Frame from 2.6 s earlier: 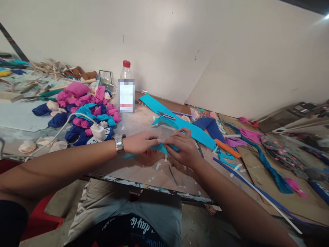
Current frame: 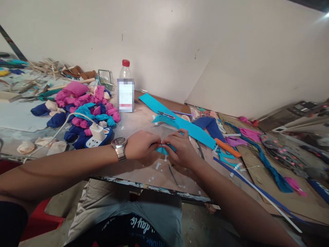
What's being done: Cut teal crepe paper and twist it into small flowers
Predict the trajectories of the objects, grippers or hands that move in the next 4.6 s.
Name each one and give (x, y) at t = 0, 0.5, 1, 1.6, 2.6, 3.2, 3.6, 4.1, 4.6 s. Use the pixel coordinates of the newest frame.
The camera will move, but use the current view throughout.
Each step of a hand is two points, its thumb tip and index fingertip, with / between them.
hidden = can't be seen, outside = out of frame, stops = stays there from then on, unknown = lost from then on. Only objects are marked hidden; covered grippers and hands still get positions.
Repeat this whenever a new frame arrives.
left hand: (160, 145)/(157, 147) (160, 146)/(156, 147) (161, 147)/(157, 147) (158, 146)/(157, 145) (158, 145)/(156, 146) (157, 147)/(155, 153) stops

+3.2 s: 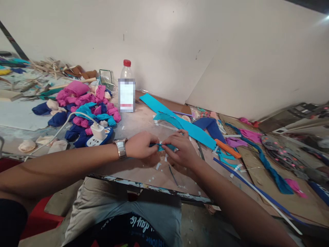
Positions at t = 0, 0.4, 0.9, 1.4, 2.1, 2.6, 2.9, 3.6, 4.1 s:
left hand: (157, 147)/(155, 153) (157, 149)/(157, 154) (165, 146)/(156, 153) (161, 145)/(156, 151) (159, 147)/(157, 148) (160, 147)/(155, 149) stops

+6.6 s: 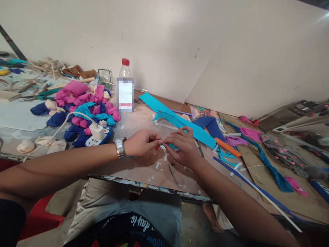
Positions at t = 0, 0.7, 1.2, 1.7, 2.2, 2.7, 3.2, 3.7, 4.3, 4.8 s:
left hand: (164, 142)/(160, 148) (164, 146)/(161, 145) (164, 144)/(158, 151) (161, 144)/(161, 146) (163, 142)/(160, 144) (161, 143)/(163, 144) (165, 142)/(157, 151) (162, 143)/(160, 146) (162, 140)/(160, 141) (163, 140)/(165, 140)

